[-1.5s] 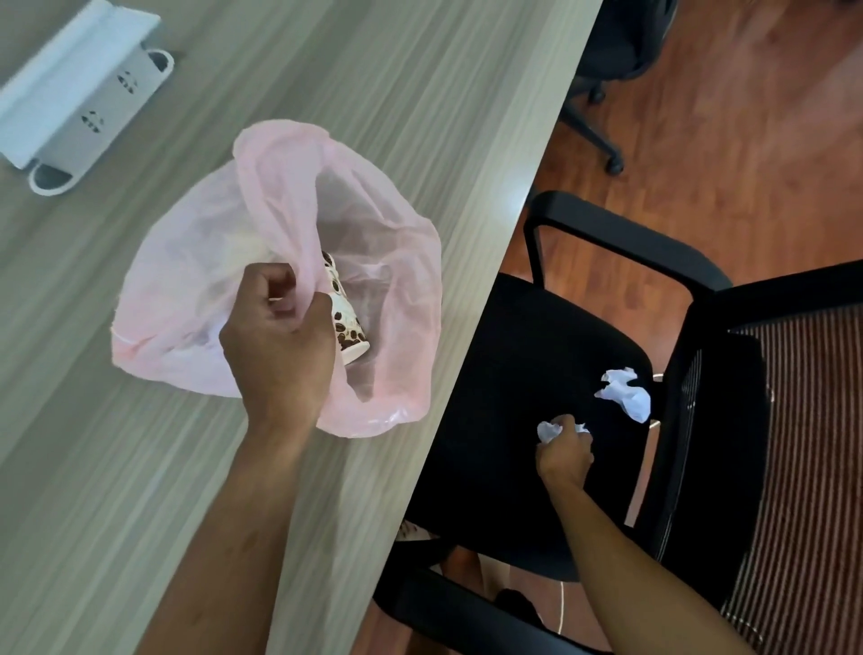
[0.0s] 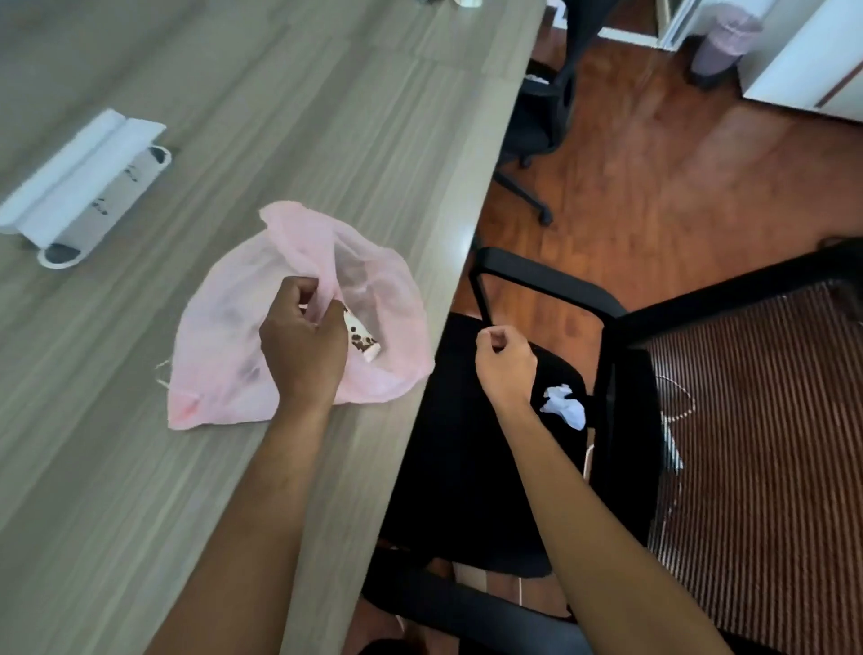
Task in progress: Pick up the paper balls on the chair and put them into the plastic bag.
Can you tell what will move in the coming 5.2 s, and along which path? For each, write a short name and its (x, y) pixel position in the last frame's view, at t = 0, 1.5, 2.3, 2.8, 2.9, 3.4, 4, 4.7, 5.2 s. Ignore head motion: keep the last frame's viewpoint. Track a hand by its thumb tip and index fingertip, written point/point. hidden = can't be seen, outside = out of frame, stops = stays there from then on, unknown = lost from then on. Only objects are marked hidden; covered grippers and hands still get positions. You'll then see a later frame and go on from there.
pink plastic bag: (299, 324) (320, 303) (307, 329) (294, 345) (298, 346) (290, 335) stops
crumpled paper ball: (564, 406) (507, 312) hidden hidden hidden hidden hidden hidden hidden
black mesh office chair: (607, 459) (607, 459) (607, 459) (607, 459) (607, 459) (607, 459) (642, 489) (547, 431) (481, 404)
left hand: (330, 302)/(327, 296) (292, 312)/(294, 305) (166, 310)/(149, 302) (248, 291)/(163, 271) (270, 287)/(141, 258) (661, 316)/(539, 280) outside outside/(837, 458) (820, 632)/(723, 451)
right hand: (484, 333)/(480, 337) (499, 314)/(510, 305) (259, 317)/(244, 325) (317, 306)/(319, 319) (344, 301)/(334, 312) (722, 315)/(693, 320) outside outside (750, 356)/(759, 285)

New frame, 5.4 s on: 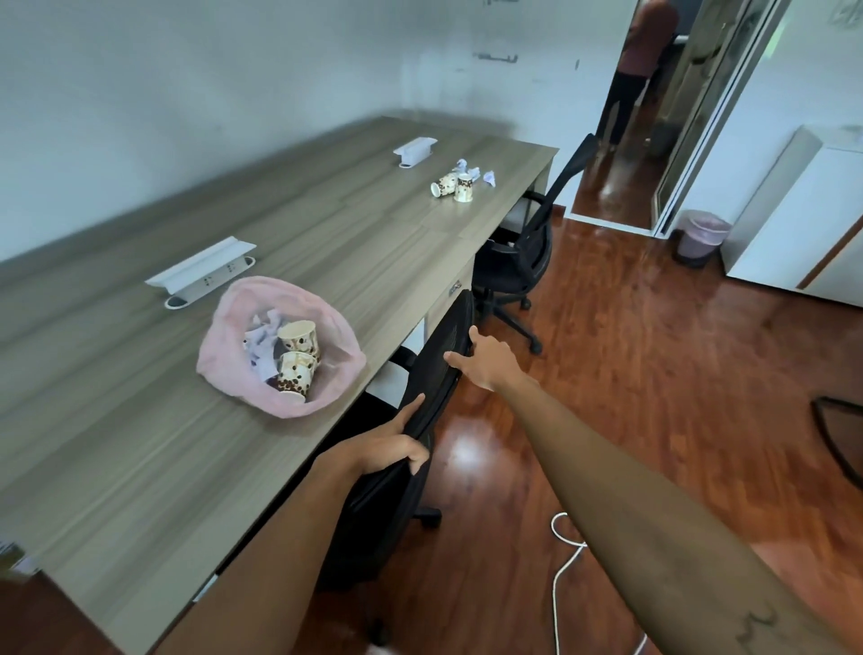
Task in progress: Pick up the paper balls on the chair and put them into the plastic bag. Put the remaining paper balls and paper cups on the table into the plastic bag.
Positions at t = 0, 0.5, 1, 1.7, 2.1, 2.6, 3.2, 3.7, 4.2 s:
pink plastic bag: (279, 347) (279, 347) (279, 347) (295, 358) (298, 307) (382, 230) (445, 182) (446, 174) (430, 169)
left hand: (418, 470)/(430, 400) (353, 459)/(374, 390) (335, 346)/(326, 325) (240, 302)/(233, 301) (217, 249)/(229, 263) (312, 207)/(322, 208) (389, 152)/(399, 158) (398, 136)/(401, 147) (404, 126)/(390, 122)
right hand: (447, 350)/(475, 324) (405, 343)/(431, 327) (378, 307)/(393, 296) (358, 348)/(364, 356) (353, 277)/(356, 287) (437, 197)/(434, 198) (495, 147)/(496, 153) (476, 136)/(482, 140) (445, 130)/(450, 129)

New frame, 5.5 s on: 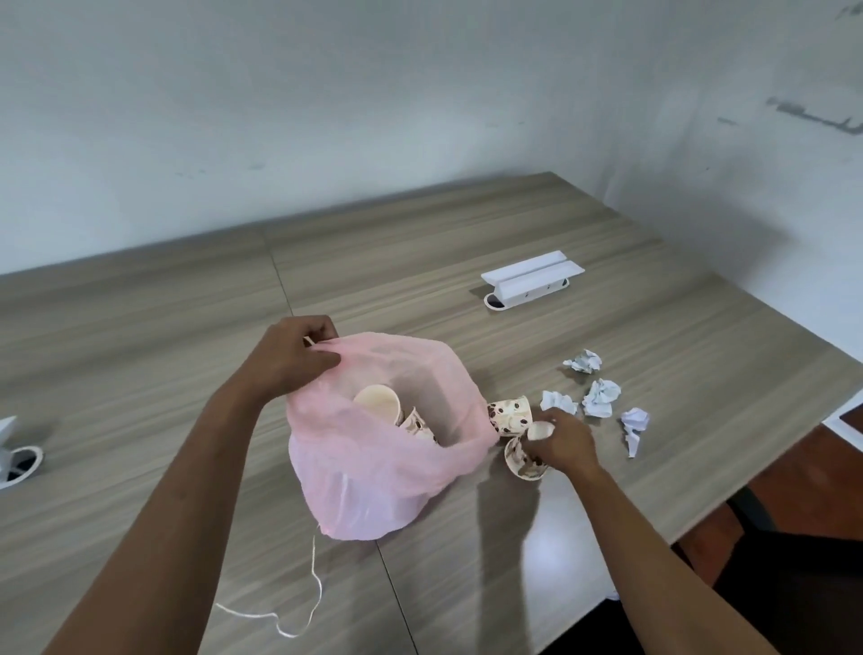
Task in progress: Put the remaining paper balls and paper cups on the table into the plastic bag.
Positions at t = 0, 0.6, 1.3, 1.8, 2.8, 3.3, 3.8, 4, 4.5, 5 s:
pink plastic bag: (384, 432) (377, 435) (386, 422) (393, 413) (376, 428) (424, 427) (456, 429) (454, 437) (447, 438) (447, 442)
patterned paper cup: (508, 416) (508, 416) (463, 358) (461, 356) (404, 384) (464, 410) stops
crumpled paper ball: (557, 402) (557, 402) (557, 402) (557, 402) (557, 402) (552, 408) (548, 414) (545, 421) (523, 373) (484, 463)
left hand: (330, 359)/(331, 358) (356, 352)/(351, 352) (349, 351)/(347, 350) (345, 355)/(341, 355) (354, 337)/(354, 336) (415, 319)/(415, 314) (463, 320)/(465, 315) (456, 333)/(460, 328) (448, 323)/(450, 321) (450, 324)/(455, 324)
right hand: (526, 445)/(536, 421) (385, 407)/(385, 421) (474, 359)/(466, 337) (472, 352)/(461, 338) (393, 391)/(421, 373) (514, 378)/(508, 389) (539, 425)/(541, 404) (540, 428)/(549, 421) (523, 365)/(534, 363) (478, 407)/(478, 410)

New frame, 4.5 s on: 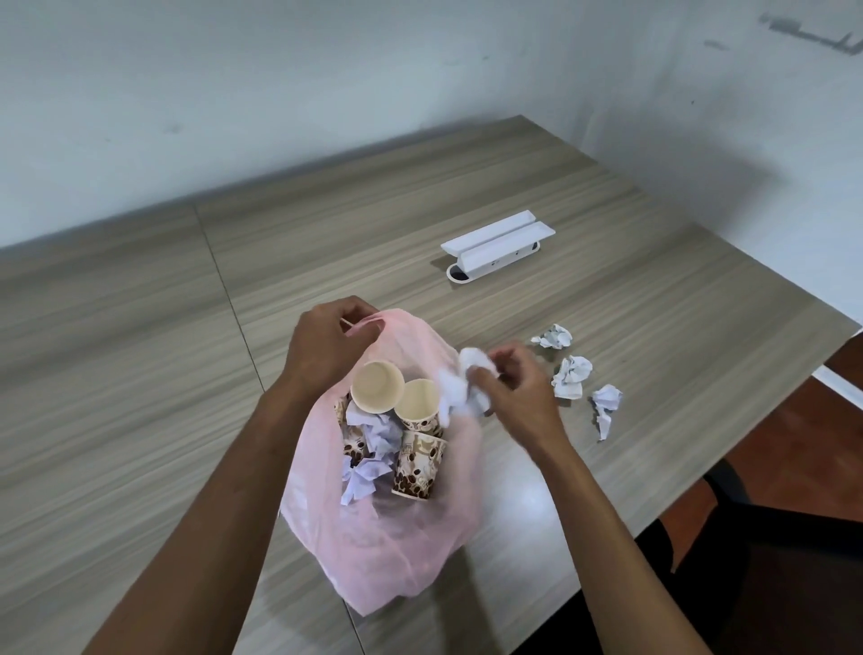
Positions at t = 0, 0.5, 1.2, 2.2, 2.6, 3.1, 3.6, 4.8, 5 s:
pink plastic bag: (384, 459) (383, 462) (423, 427) (431, 433) (415, 438) (426, 435) stops
crumpled paper ball: (465, 382) (424, 491) stops
crumpled paper ball: (605, 406) (605, 406) (602, 397) (544, 416) (449, 421) hidden hidden hidden hidden
crumpled paper ball: (572, 377) (572, 377) (572, 377) (572, 377) (572, 377) (572, 377) (567, 364) (448, 454) (459, 446)
left hand: (380, 322)/(382, 320) (384, 322)/(388, 323) (432, 275)/(436, 274) (428, 313)/(432, 313) (421, 314)/(425, 314) (424, 308)/(429, 308) (441, 300)/(445, 299) (428, 305)/(433, 305) (431, 310)/(436, 308)
right hand: (466, 371)/(481, 365) (420, 419)/(421, 422) (588, 408)/(614, 388) (533, 406)/(547, 405) (439, 417)/(451, 415) (483, 364)/(477, 374) (545, 364)/(563, 347) (447, 421)/(447, 420) (485, 391)/(484, 400)

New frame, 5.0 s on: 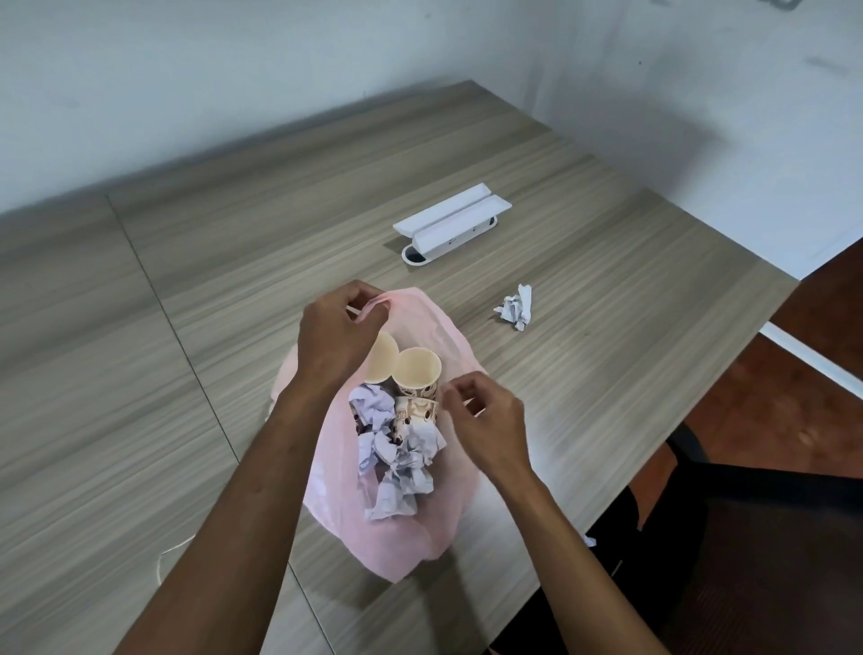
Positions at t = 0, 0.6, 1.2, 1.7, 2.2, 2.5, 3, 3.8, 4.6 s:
pink plastic bag: (391, 432) (397, 415) (399, 418) (390, 431) (385, 438) (385, 432) (381, 412) stops
black mesh office chair: (735, 560) (735, 560) (735, 560) (735, 560) (735, 560) (735, 560) (735, 560) (647, 541) (691, 635)
crumpled paper ball: (515, 308) (514, 298) (514, 319) (500, 347) (406, 423) (402, 425) hidden hidden hidden
left hand: (380, 305)/(387, 302) (405, 270)/(411, 269) (411, 271)/(416, 272) (393, 295)/(397, 295) (389, 331)/(391, 310) (393, 344)/(384, 306) (503, 392)/(494, 345) outside outside
right hand: (446, 388)/(446, 397) (497, 312)/(507, 297) (505, 338)/(507, 331) (504, 347)/(511, 351) (381, 426)/(391, 396) (426, 426)/(425, 418) (569, 433)/(566, 431) outside outside

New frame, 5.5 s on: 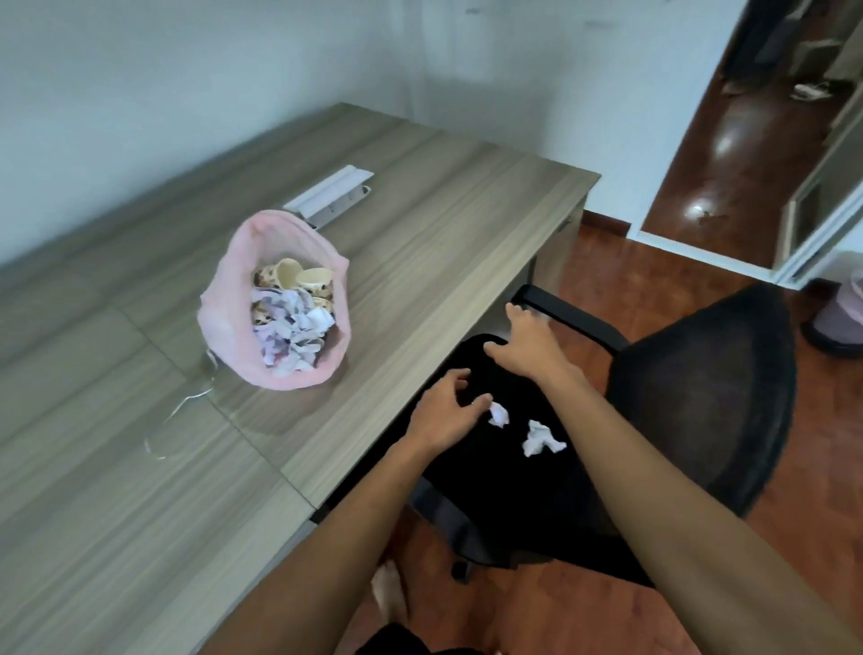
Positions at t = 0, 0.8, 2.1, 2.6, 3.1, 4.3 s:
pink plastic bag: (276, 301) (283, 303) (368, 273) (393, 284) (403, 288) (396, 290)
crumpled paper ball: (434, 408) (434, 408) (434, 408) (434, 408) (434, 408) (480, 286)
left hand: (491, 394)/(469, 371) (231, 286)/(225, 284) (292, 219)/(291, 223) (323, 248)/(322, 249) (346, 263)/(342, 261) (341, 267)/(336, 266)
right hand: (486, 343)/(513, 305) (351, 309)/(350, 314) (439, 265)/(443, 267) (495, 319)/(482, 333) (446, 419)/(445, 417) (489, 311)/(496, 310)

